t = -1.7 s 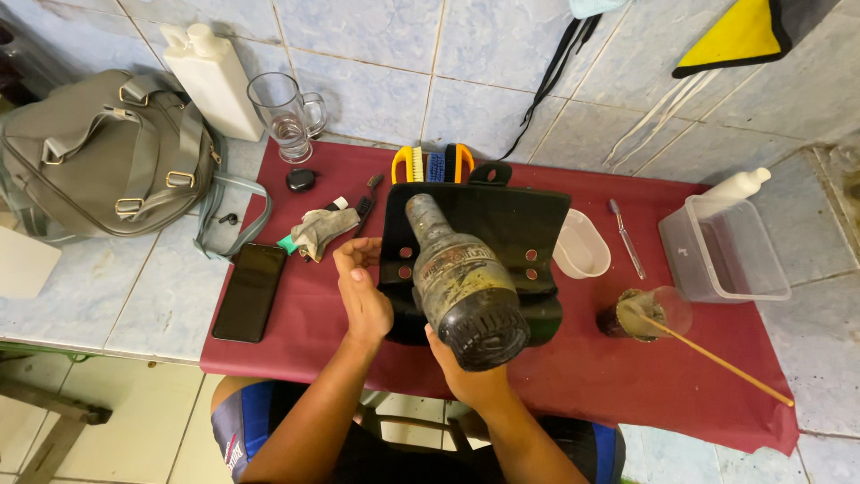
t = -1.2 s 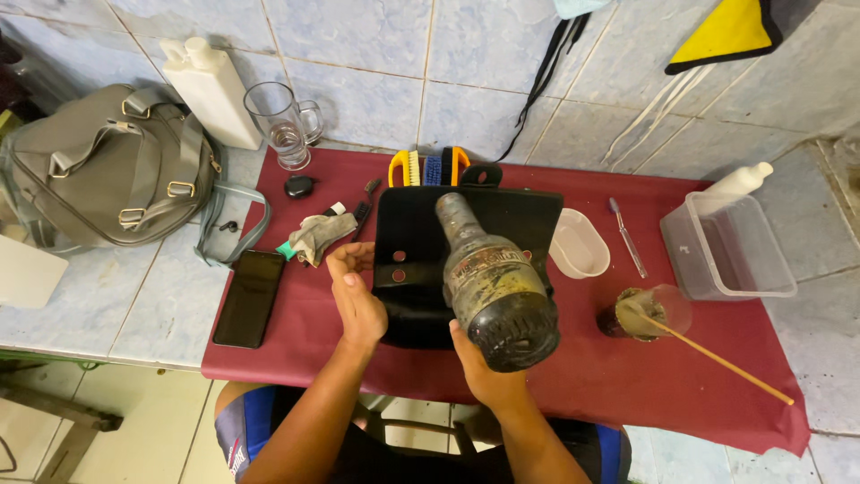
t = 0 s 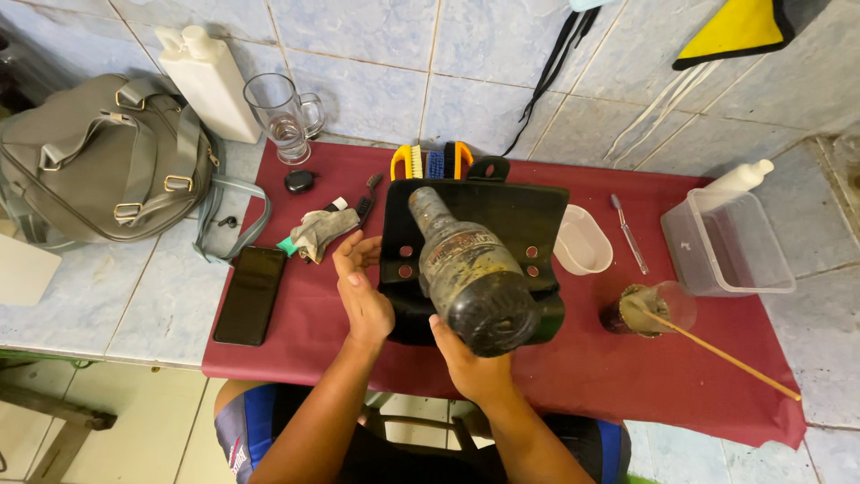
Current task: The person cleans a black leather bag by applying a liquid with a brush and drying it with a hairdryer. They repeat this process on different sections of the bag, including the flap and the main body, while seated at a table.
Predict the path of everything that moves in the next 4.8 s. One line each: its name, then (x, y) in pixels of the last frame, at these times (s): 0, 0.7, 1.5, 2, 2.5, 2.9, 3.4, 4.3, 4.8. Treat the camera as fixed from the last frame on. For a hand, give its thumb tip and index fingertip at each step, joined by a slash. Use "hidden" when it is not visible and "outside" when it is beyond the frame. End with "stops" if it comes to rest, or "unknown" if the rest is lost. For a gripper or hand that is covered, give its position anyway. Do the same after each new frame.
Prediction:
worn gray and black hairdryer: (472, 276) (523, 277) (483, 288) (467, 296) (524, 289) (517, 283) (531, 292) (727, 400) (713, 360)
left hand: (354, 286)/(362, 244) (359, 290)/(364, 248) (356, 293)/(363, 251) (349, 294)/(360, 254) (350, 294)/(361, 252) (352, 293)/(362, 251) (363, 297)/(366, 255) (382, 192)/(412, 197) (388, 186)/(428, 203)
right hand: (438, 326)/(440, 333) (477, 323)/(480, 336) (440, 343)/(444, 332) (429, 341)/(431, 338) (469, 326)/(473, 345) (462, 328)/(465, 338) (484, 333)/(493, 318) (688, 428)/(716, 445) (678, 385)/(718, 399)

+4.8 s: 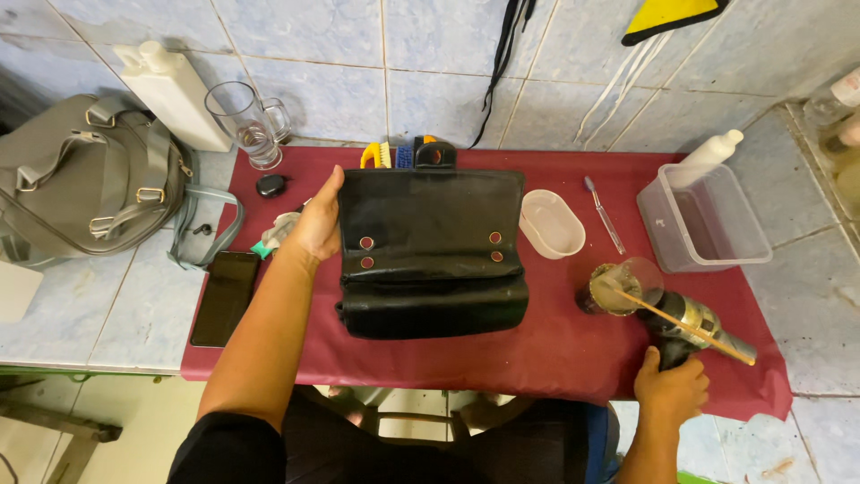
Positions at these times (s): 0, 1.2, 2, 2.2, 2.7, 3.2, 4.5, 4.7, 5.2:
black leather bag: (431, 251) (443, 256) (457, 250) (447, 252) (458, 253) (444, 252) (447, 245) (447, 250) (445, 255)
left hand: (340, 175)/(385, 190) (353, 172)/(374, 185) (356, 180)/(379, 189) (353, 180)/(380, 194) (358, 185)/(379, 197) (348, 185)/(376, 198) (374, 196)/(370, 183) (357, 190)/(369, 189) (354, 191)/(389, 199)
right hand: (654, 355)/(695, 366) (365, 147)/(396, 119) (337, 160)/(366, 130) (400, 141)/(438, 120) (348, 163)/(388, 133) (515, 145)/(542, 132) unknown

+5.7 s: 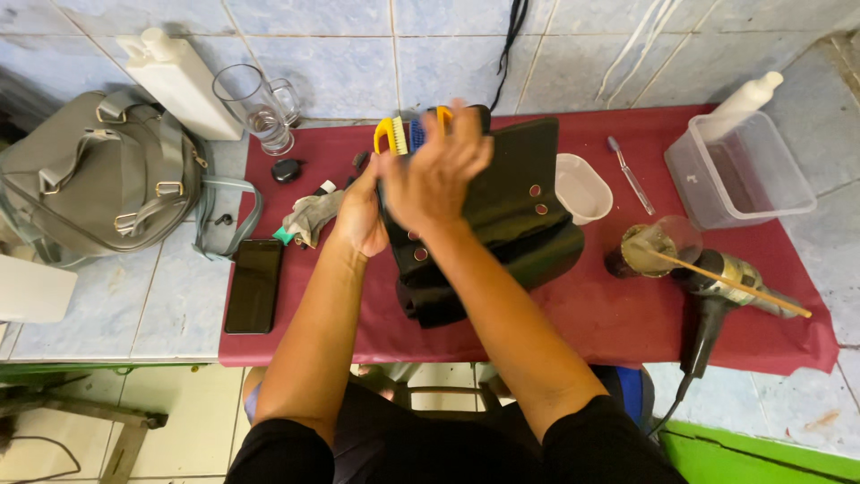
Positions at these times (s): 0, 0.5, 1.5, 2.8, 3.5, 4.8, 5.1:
black leather bag: (484, 226) (479, 232) (484, 230) (453, 225) stops
left hand: (378, 163)/(424, 168) (383, 172)/(417, 172) (388, 173)/(420, 174) (358, 159)/(385, 170) (318, 283)/(328, 274) (377, 153)/(366, 176) (350, 140)/(362, 171)
right hand: (404, 154)/(441, 121) (437, 141)/(472, 103) (428, 143)/(465, 112) (533, 162)/(519, 158) (548, 181)/(534, 168) (544, 179)/(530, 169) (538, 179)/(527, 170)

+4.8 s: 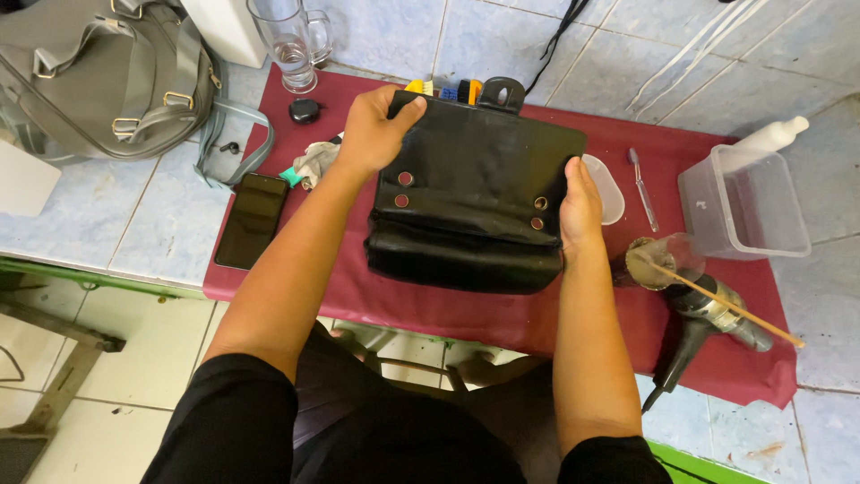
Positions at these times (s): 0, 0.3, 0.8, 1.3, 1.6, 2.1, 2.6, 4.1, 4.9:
black leather bag: (474, 196) (476, 196) (475, 200) (472, 202) (471, 200) (465, 195) (470, 195) (449, 205) (450, 247)
left hand: (421, 103)/(404, 125) (395, 84)/(400, 120) (397, 109)/(429, 126) (398, 113)/(427, 131) (398, 110)/(425, 127) (391, 107)/(416, 116) (388, 106)/(421, 108) (350, 143)/(358, 150) (313, 270)/(367, 242)
right hand: (575, 168)/(562, 157) (573, 166)/(560, 157) (573, 165)/(558, 157) (573, 164)/(560, 156) (582, 170)/(558, 163) (555, 216)/(551, 205) (554, 226)/(556, 211) (550, 220)/(548, 206) (557, 209)/(553, 207)

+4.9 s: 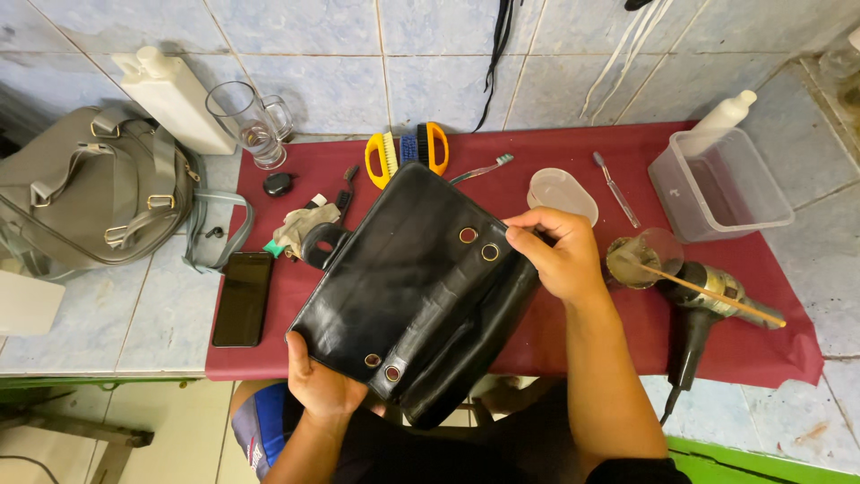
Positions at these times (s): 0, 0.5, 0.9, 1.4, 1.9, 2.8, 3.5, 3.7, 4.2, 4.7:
black leather bag: (417, 293) (426, 307) (428, 317) (429, 320) (431, 325) (415, 340) (434, 337) stops
long wooden paintbrush: (709, 294) (709, 294) (709, 294) (709, 294) (709, 294) (702, 328) (716, 327) (718, 326) (756, 340) (566, 359)
left hand: (291, 341)/(341, 302) (250, 333)/(359, 264) (398, 252)/(421, 234) (381, 251)/(407, 243) (368, 274)/(379, 266) (347, 268)/(373, 267) (370, 283)/(396, 282) (368, 284)/(393, 282) (367, 285)/(387, 282) (371, 287)/(394, 280)
right hand: (510, 237)/(506, 235) (500, 232)/(496, 228) (499, 245)/(496, 240) (500, 250)/(496, 244) (676, 353)/(711, 374) (705, 340)/(694, 327) (740, 338)/(724, 332) (739, 335)/(728, 334) (798, 375)/(775, 364) (575, 383)/(568, 361)

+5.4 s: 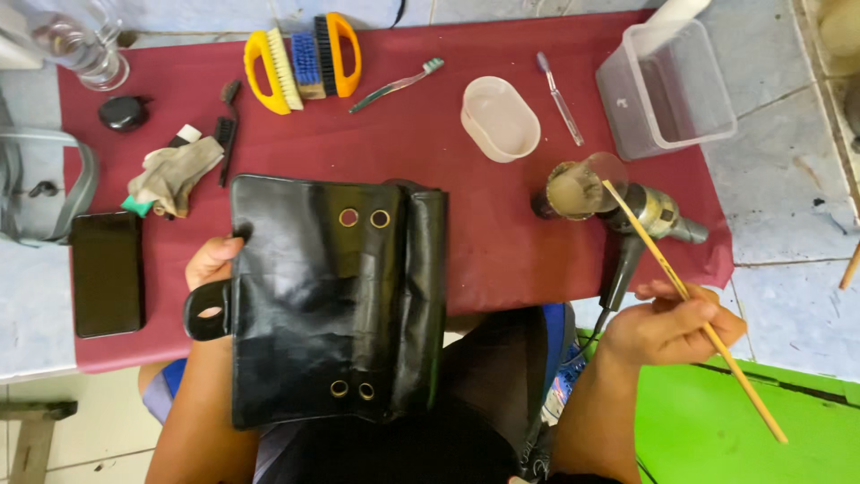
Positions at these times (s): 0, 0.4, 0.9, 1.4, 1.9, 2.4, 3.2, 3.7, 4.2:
black leather bag: (336, 302) (322, 300) (318, 300) (343, 291) stops
long wooden paintbrush: (693, 309) (621, 252) (618, 255) (496, 324) (448, 315) (485, 328) (455, 337) (478, 328) (483, 334)
left hand: (237, 246)/(260, 239) (222, 242)/(248, 233) (216, 245)/(241, 235) (252, 247)/(277, 237) (261, 243)/(276, 235) (255, 246)/(264, 240) (252, 244)/(258, 242) (255, 246)/(263, 243) (233, 244)/(244, 237)
right hand: (715, 315)/(700, 315) (625, 253)/(618, 254) (620, 262)/(619, 256) (506, 331)/(497, 313) (437, 318)/(433, 304) (458, 314)/(444, 304) (434, 335)/(423, 322) (458, 322)/(443, 311) (478, 327)/(464, 318)

